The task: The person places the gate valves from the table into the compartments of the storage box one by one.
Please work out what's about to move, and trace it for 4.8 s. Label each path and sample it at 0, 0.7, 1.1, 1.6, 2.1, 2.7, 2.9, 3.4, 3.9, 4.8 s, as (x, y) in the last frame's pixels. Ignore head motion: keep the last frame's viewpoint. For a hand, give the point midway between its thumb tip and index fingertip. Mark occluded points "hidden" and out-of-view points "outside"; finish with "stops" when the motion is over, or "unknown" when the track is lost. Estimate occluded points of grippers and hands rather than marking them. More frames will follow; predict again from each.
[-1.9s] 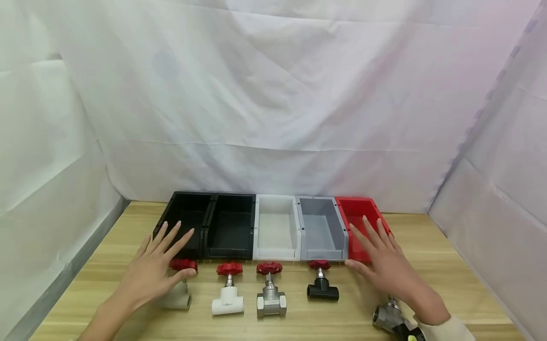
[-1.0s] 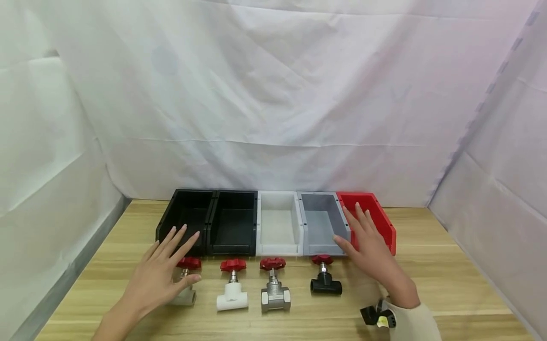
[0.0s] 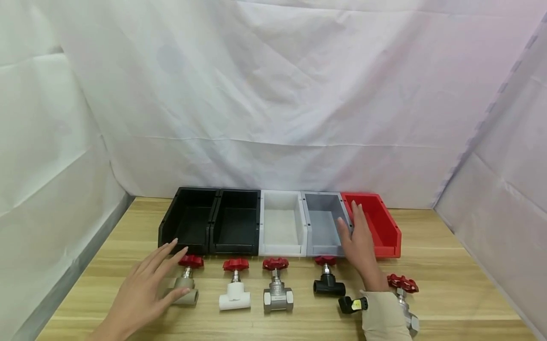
left hand: (186, 270) (181, 271) (181, 278) (185, 282) (193, 292) (194, 299) stops
right hand: (344, 213) (347, 220) stops

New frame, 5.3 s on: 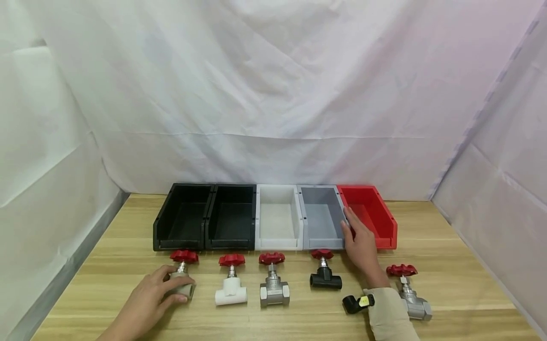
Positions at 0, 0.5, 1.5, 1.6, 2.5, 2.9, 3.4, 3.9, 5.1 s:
beige gate valve with red handwheel: (179, 278) (177, 273) (177, 241) (177, 238) (180, 224) (184, 222) (187, 219) stops
left hand: (189, 294) (187, 288) (185, 256) (185, 253) (187, 235) (191, 232) stops

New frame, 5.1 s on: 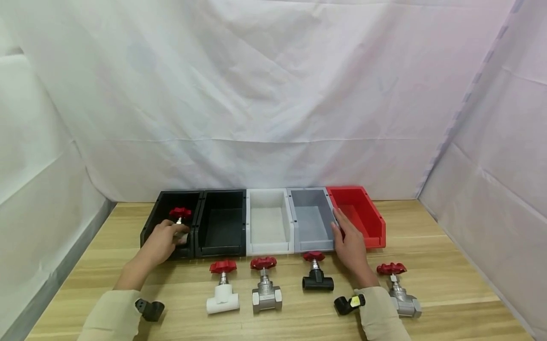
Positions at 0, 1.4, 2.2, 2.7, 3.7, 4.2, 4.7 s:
left hand: (182, 238) (197, 249) (219, 273) (226, 288) (233, 303) (235, 308) (236, 309)

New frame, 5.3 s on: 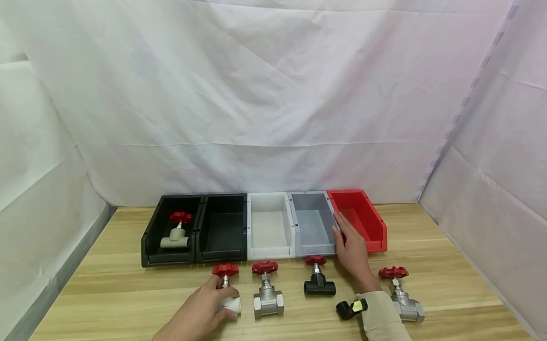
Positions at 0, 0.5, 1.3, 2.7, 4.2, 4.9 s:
white gate valve with red handwheel: (225, 292) (226, 289) (224, 285) (218, 246) (221, 227) (226, 230)
left hand: (237, 313) (238, 310) (236, 302) (228, 259) (231, 237) (229, 239)

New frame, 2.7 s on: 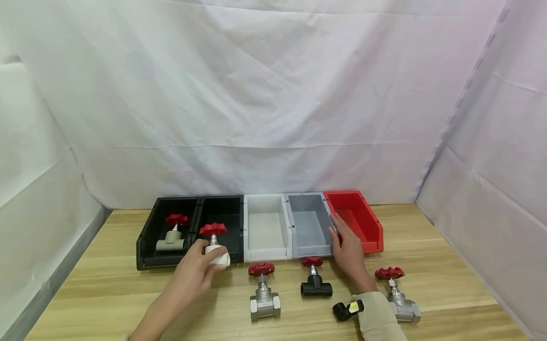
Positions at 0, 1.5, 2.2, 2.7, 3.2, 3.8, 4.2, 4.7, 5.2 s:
white gate valve with red handwheel: (214, 248) (218, 229) (223, 232) stops
left hand: (224, 261) (227, 239) (226, 241) (227, 241) (232, 242) (230, 242) (230, 241) (233, 248) (244, 258)

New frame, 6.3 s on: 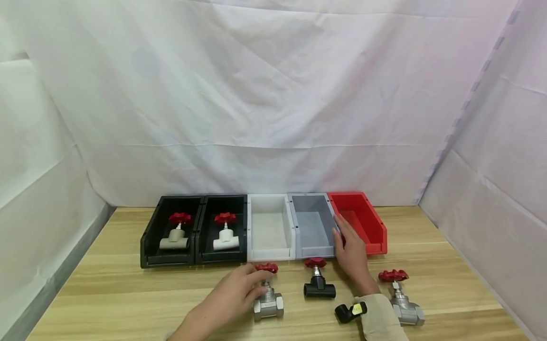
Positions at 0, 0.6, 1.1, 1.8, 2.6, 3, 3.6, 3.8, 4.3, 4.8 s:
left hand: (272, 287) (277, 303) (279, 310) (282, 310) stops

